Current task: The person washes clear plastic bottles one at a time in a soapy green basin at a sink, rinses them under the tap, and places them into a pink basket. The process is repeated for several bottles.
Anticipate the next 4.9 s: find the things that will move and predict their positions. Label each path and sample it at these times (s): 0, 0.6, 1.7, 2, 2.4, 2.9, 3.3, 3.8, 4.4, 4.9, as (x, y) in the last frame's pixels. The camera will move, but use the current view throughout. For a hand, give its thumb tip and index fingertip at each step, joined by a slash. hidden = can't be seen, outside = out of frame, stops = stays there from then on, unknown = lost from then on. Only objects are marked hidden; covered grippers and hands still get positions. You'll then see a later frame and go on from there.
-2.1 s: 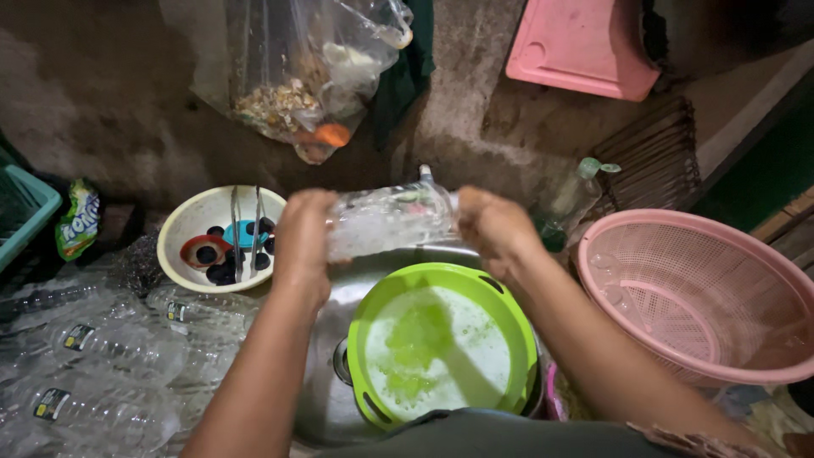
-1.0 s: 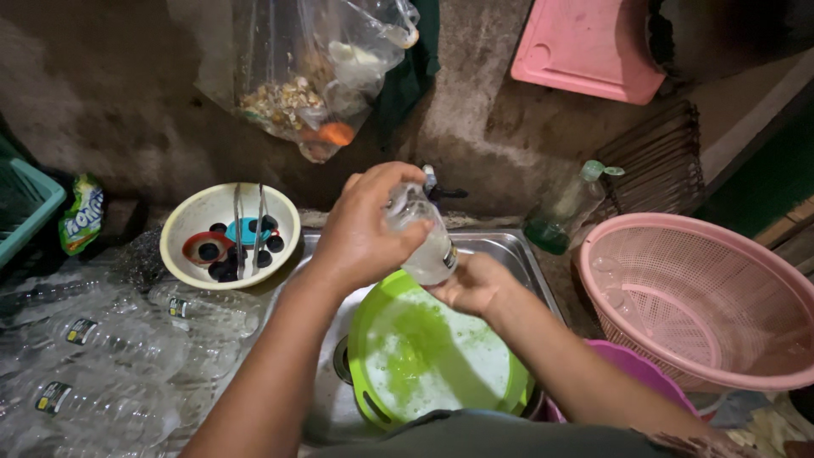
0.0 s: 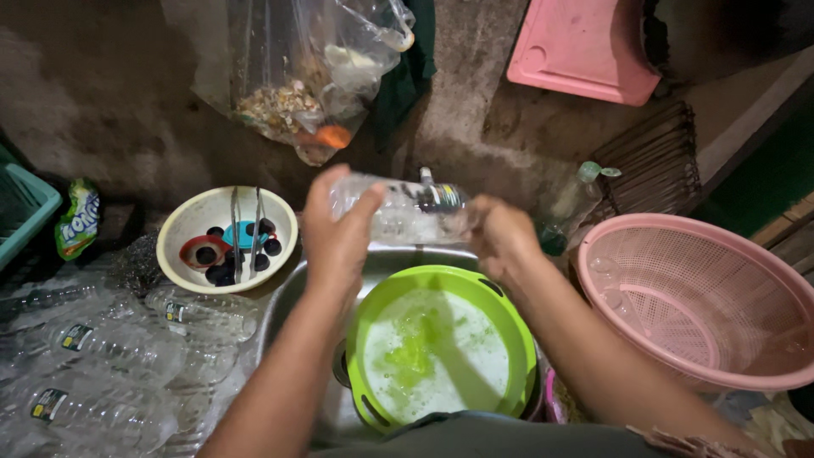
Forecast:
clear plastic bottle: (401, 211) (412, 212) (417, 205) (412, 203) (402, 242) (406, 223) (420, 236) (419, 250) (423, 232) (432, 236)
left hand: (378, 188)/(348, 167) (386, 188)/(363, 153) (429, 189)/(401, 115) (396, 183)/(370, 138) (361, 256)/(392, 247) (353, 205)/(347, 194) (435, 218)/(411, 158) (348, 253)/(386, 248) (359, 223)/(361, 219) (455, 203)/(429, 170)
right hand: (470, 204)/(458, 204) (472, 208)/(457, 205) (442, 247)/(417, 239) (466, 222)/(447, 213) (431, 184)/(431, 156) (478, 203)/(474, 199) (440, 259)/(417, 250) (484, 177)/(476, 162) (503, 194)/(494, 174) (451, 252)/(423, 244)

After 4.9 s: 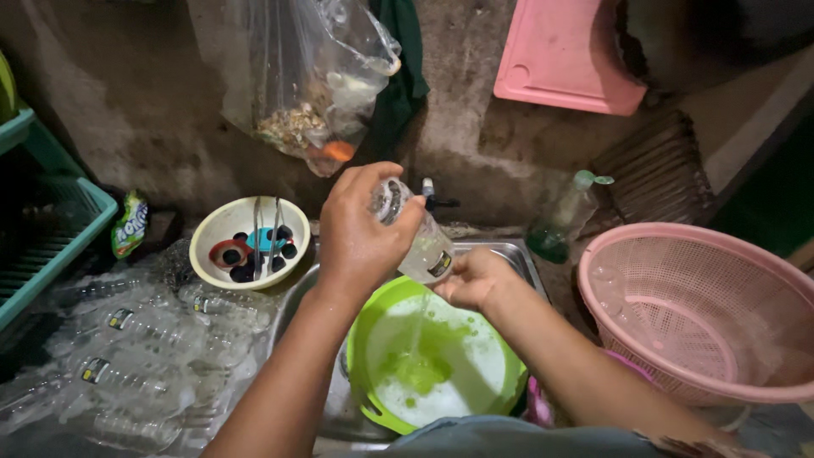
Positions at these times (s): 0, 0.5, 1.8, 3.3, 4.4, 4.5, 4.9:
clear plastic bottle: (415, 235) (415, 244) (410, 242) (410, 221) (422, 290) (424, 287) (426, 284)
left hand: (413, 199)/(392, 172) (374, 256)/(398, 254) (352, 229)/(370, 235) (419, 208)/(390, 154) (433, 313)/(428, 314) (435, 310)/(433, 311) (438, 303)/(434, 302)
right hand: (444, 256)/(419, 248) (440, 181)/(437, 157) (471, 182)/(463, 170) (434, 258)/(421, 254) (455, 221)/(457, 207) (456, 219)/(454, 208) (455, 219)/(452, 212)

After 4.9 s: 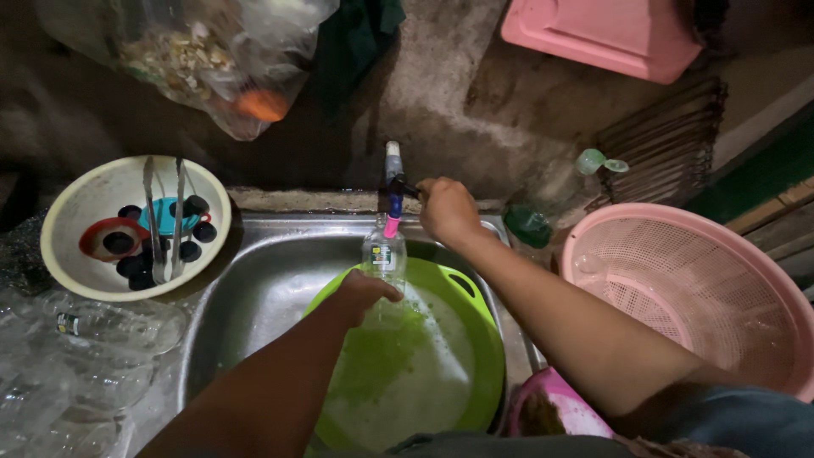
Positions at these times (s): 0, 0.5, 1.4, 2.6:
clear plastic bottle: (383, 271) (370, 266) (390, 253) (388, 277)
left hand: (397, 295)/(392, 292) (384, 255)/(388, 263) (395, 239)/(396, 231) (408, 286)/(378, 266)
right hand: (423, 196)/(419, 185) (407, 249)/(412, 239) (410, 254)/(425, 238) (428, 211)/(415, 186)

